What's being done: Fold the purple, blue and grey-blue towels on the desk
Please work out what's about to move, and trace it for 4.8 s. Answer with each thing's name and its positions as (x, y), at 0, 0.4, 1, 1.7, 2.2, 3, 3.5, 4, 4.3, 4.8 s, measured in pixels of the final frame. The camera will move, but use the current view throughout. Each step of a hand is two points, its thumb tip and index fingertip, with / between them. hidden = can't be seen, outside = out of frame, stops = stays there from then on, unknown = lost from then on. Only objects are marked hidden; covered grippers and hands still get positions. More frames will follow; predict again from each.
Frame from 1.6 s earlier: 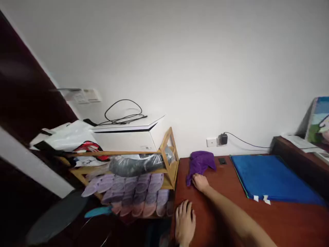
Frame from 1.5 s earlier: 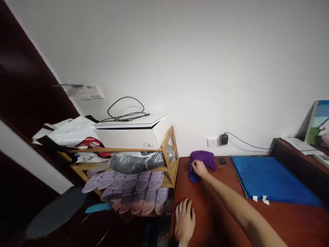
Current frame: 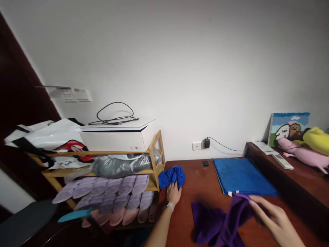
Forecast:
purple towel: (222, 221) (230, 230) outside outside outside (293, 234) outside outside (226, 235) (218, 230)
crumpled blue towel: (171, 176) (175, 167) stops
left hand: (179, 187)/(178, 182) (193, 188)/(194, 185) (215, 211)/(209, 198) (202, 204)/(201, 204) (238, 200)/(228, 189) (174, 205)/(174, 204) outside (146, 223)/(139, 223) (176, 188)/(174, 188) (171, 238)/(167, 221)

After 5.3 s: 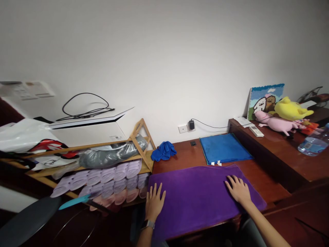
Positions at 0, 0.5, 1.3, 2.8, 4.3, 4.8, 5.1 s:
purple towel: (199, 199) (199, 192) (197, 192) (201, 194) stops
left hand: (163, 193)/(160, 184) (161, 181)/(160, 175) (163, 181)/(161, 173) (168, 186)/(167, 179) (163, 181)/(161, 174) (163, 181)/(161, 173) (168, 179)/(167, 171)
right hand: (227, 182)/(227, 177) (234, 165)/(232, 164) (229, 172)/(227, 165) (236, 169)/(235, 164) (189, 179)/(187, 170) (236, 171)/(236, 164) (229, 170)/(228, 162)

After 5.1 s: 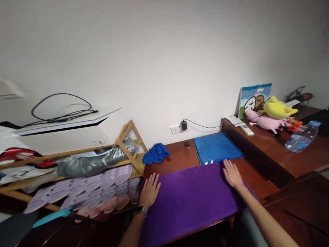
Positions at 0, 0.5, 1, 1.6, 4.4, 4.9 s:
purple towel: (191, 199) (191, 199) (191, 199) (191, 199) (159, 220) (156, 221)
left hand: (160, 183)/(159, 174) (167, 193)/(165, 183) (181, 208)/(182, 195) (150, 217)/(149, 205) outside unknown
right hand: (221, 169)/(220, 161) (217, 181)/(216, 172) (201, 202)/(198, 189) (237, 185)/(235, 178) (142, 188)/(140, 190) (145, 178)/(150, 174)

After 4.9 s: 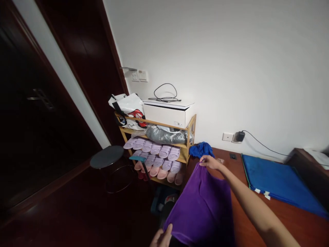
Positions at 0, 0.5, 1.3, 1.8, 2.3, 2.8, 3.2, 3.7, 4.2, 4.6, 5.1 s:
purple towel: (205, 207) (235, 196) (273, 211) (303, 217) (249, 217) (228, 197) stops
right hand: (198, 165)/(201, 163) (278, 167)/(278, 164) (324, 191)/(325, 189) outside (279, 174)/(287, 180) (240, 211)/(238, 199) (237, 210)/(239, 198) (240, 199)/(237, 191) (260, 199)/(253, 191) (244, 180)/(240, 175) (238, 176)/(234, 173)

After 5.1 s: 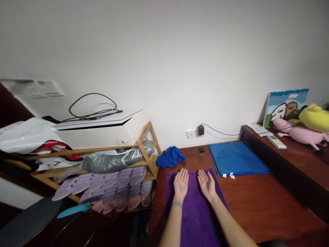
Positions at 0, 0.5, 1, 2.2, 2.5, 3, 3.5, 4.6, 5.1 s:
left hand: (177, 174)/(180, 170) (166, 178)/(167, 172) (163, 192)/(163, 185) (174, 179)/(177, 174) (173, 180)/(176, 174) (166, 190)/(168, 182) (166, 208)/(167, 199) (174, 224)/(178, 212) (171, 223)/(175, 210)
right hand: (208, 173)/(204, 171) (215, 172)/(211, 169) (227, 182)/(221, 178) (211, 173)/(207, 171) (211, 174)/(206, 171) (222, 180)/(217, 177) (227, 186)/(222, 184) (229, 217)/(221, 211) (232, 215)/(222, 208)

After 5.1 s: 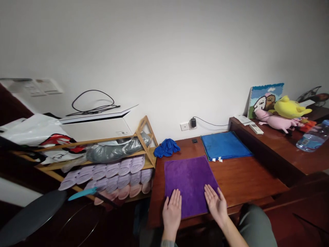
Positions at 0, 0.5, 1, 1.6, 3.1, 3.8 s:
left hand: (167, 199)/(171, 190) (165, 201)/(169, 191) (161, 200)/(167, 188) (161, 188)/(162, 181) (176, 173)/(181, 168) (169, 170)/(173, 166)
right hand: (217, 188)/(210, 184) (213, 187)/(206, 183) (215, 185)/(208, 179) (211, 173)/(206, 170) (201, 169)/(196, 167) (206, 161)/(201, 160)

